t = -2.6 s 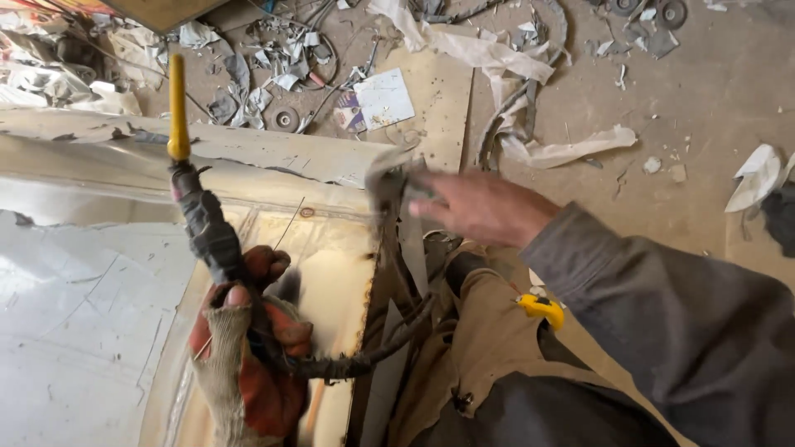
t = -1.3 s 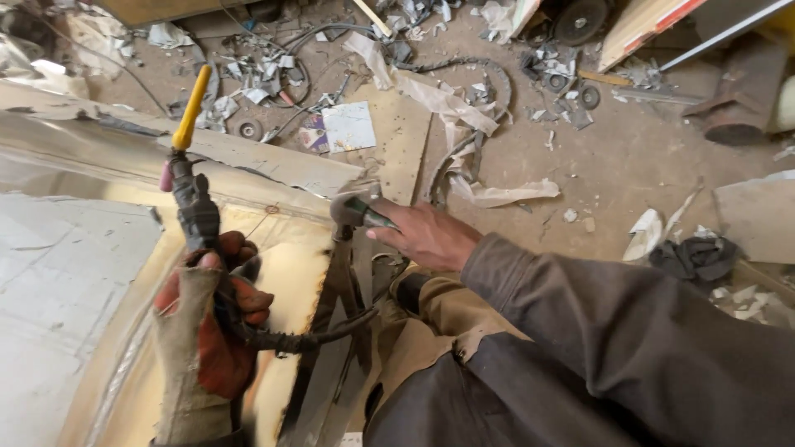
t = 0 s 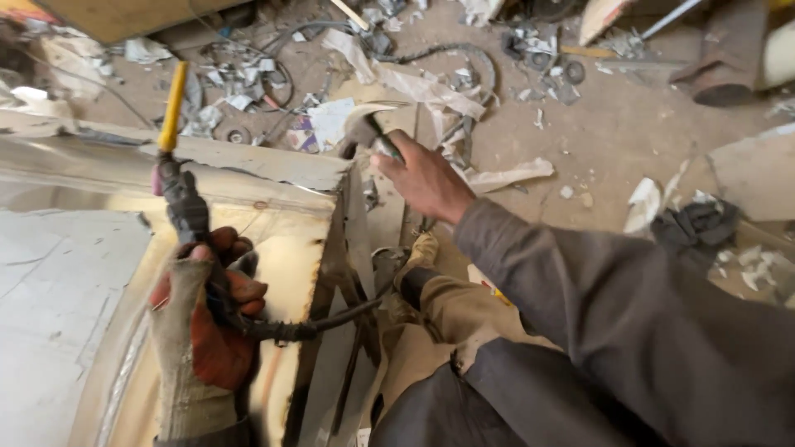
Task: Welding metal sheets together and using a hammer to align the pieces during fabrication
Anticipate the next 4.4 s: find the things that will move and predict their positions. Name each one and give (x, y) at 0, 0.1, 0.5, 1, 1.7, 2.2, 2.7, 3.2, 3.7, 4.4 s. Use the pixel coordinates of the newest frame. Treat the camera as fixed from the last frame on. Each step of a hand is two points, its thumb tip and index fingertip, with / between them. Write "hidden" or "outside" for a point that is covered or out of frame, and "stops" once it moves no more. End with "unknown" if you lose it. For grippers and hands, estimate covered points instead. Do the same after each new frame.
steel claw hammer: (397, 156) (384, 188) (380, 196) (379, 213) (412, 274) (400, 263) (315, 282) (217, 440) outside outside
TIG welding torch with yellow cap and pink nozzle: (185, 209) (188, 203) (192, 210) (194, 225) (202, 255) (193, 263) outside outside (355, 327) (410, 213)
thin metal filler rod: hidden (250, 221) (251, 228) (247, 247) (260, 275) (254, 279) (158, 358) (75, 425) (187, 347) (361, 225)
left hand: (204, 247)/(221, 242) (206, 246)/(222, 241) (210, 247)/(223, 250) (209, 252)/(232, 247) (227, 301)/(250, 280) (222, 295)/(240, 288) outside outside (377, 401)/(353, 346) (345, 243)/(338, 221)
right hand: (379, 160)/(385, 148) (372, 196)/(370, 160) (380, 206)/(379, 187) (377, 225)/(374, 201) (387, 247)/(391, 247) (390, 243)/(400, 243) (293, 346)/(280, 310) outside (381, 377)/(351, 326) (416, 221)/(424, 188)

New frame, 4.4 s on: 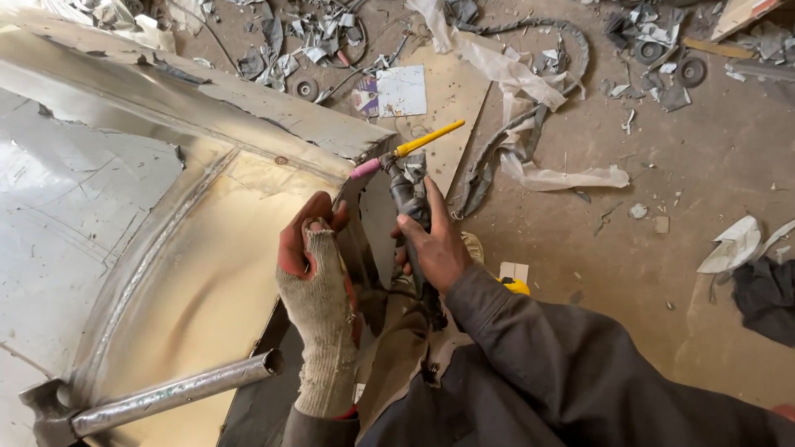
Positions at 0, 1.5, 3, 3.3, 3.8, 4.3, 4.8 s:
TIG welding torch with yellow cap and pink nozzle: (409, 202) (406, 210) (402, 221) (398, 218) (409, 214) (405, 219) (399, 221)
left hand: (313, 222)/(316, 199) (319, 229)/(326, 206) (324, 242)/(319, 220) (317, 246)/(319, 223) stops
right hand: (409, 213)/(432, 180) (407, 224)/(429, 191) (391, 235)/(416, 196) (393, 236)/(420, 198) (408, 233)/(433, 194) (410, 236)/(431, 201) (397, 242)/(416, 206)

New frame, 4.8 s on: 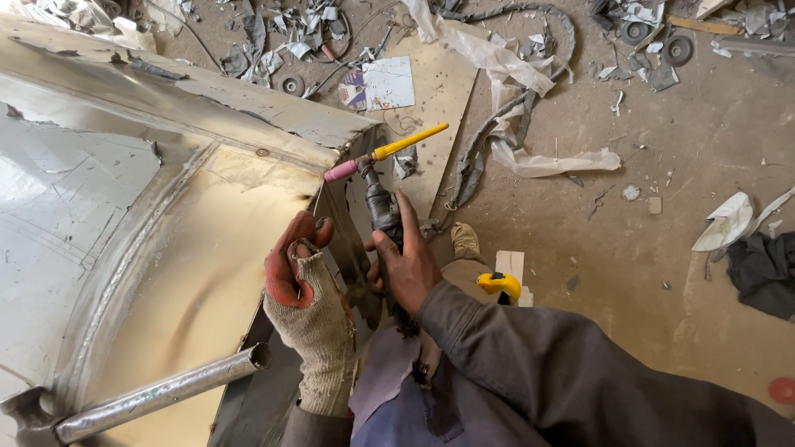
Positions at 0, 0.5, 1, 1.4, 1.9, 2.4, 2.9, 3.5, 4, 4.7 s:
steel claw hammer: (137, 402) (137, 402) (137, 402) (137, 402) (137, 402) (137, 402) (137, 402) (151, 392) (284, 277) (380, 255)
TIG welding torch with yellow cap and pink nozzle: (383, 209) (381, 206) (387, 198) (384, 199) (376, 199) (377, 195) (168, 279) outside outside (18, 299)
thin metal filler rod: (313, 209) (305, 213) (311, 211) (311, 212) (313, 214) (303, 220) hidden hidden outside (105, 253)
left hand: (293, 240)/(295, 217) (287, 254)/(289, 224) (294, 249)/(296, 223) (296, 249)/(297, 223) (295, 250)/(299, 228) (282, 264)/(283, 233) (286, 396)/(239, 306) outside outside (101, 303)/(80, 281)
right hand: (380, 230)/(400, 192) (376, 228)/(403, 183) (383, 217)/(409, 170) (381, 220)/(403, 167) (371, 234)/(385, 175) (375, 222)/(394, 165) (262, 292)/(222, 243) (159, 427)/(169, 386) (324, 341)/(316, 316) (348, 225)/(363, 230)

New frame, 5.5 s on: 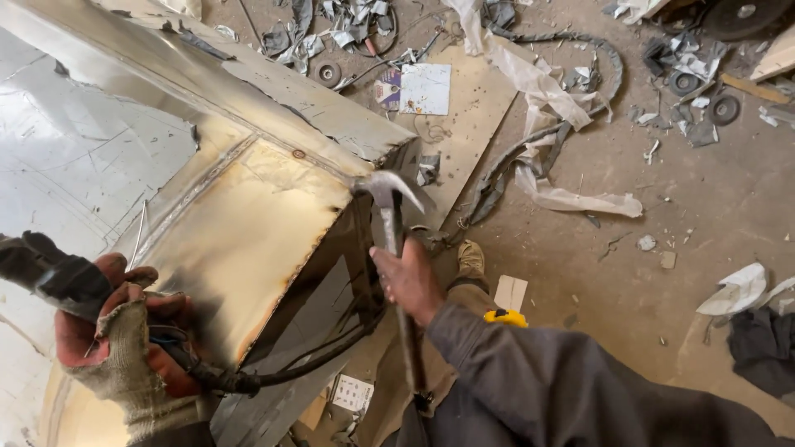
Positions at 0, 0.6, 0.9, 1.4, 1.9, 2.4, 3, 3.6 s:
steel claw hammer: (397, 267) (433, 170) (437, 190) (436, 166) (440, 196) (399, 253) (452, 174) (453, 160)
TIG welding torch with yellow cap and pink nozzle: (56, 276) (65, 289) (69, 292) (79, 292) (78, 283) (81, 284) (87, 287) (92, 274)
thin metal filler rod: (138, 236) (141, 243) (146, 241) (148, 241) (155, 237) (150, 236) (155, 240) (154, 225)
left hand: (131, 287)/(127, 280) (134, 291)/(124, 276) (133, 286)/(120, 270) (132, 299)/(123, 276) (148, 287)/(130, 268) (141, 287)/(126, 267) (143, 288)/(129, 270) (141, 279)/(127, 259)
right hand: (375, 248)/(382, 254) (415, 177)/(426, 162) (433, 196)/(437, 188) (431, 175)/(439, 155) (427, 189)/(436, 178) (391, 232)/(398, 232) (433, 170)/(442, 155) (449, 177)/(449, 155)

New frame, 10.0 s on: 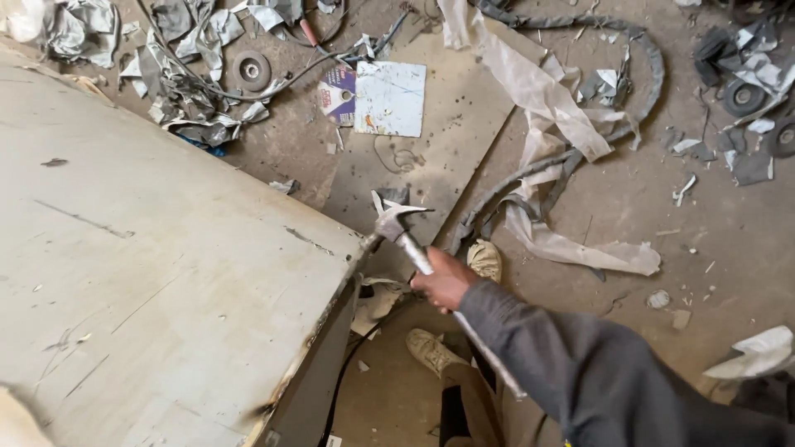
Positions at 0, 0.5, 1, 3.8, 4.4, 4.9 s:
steel claw hammer: (437, 283) (444, 428) hidden hidden hidden hidden
right hand: (417, 281)/(421, 272) (408, 442)/(431, 426) unknown

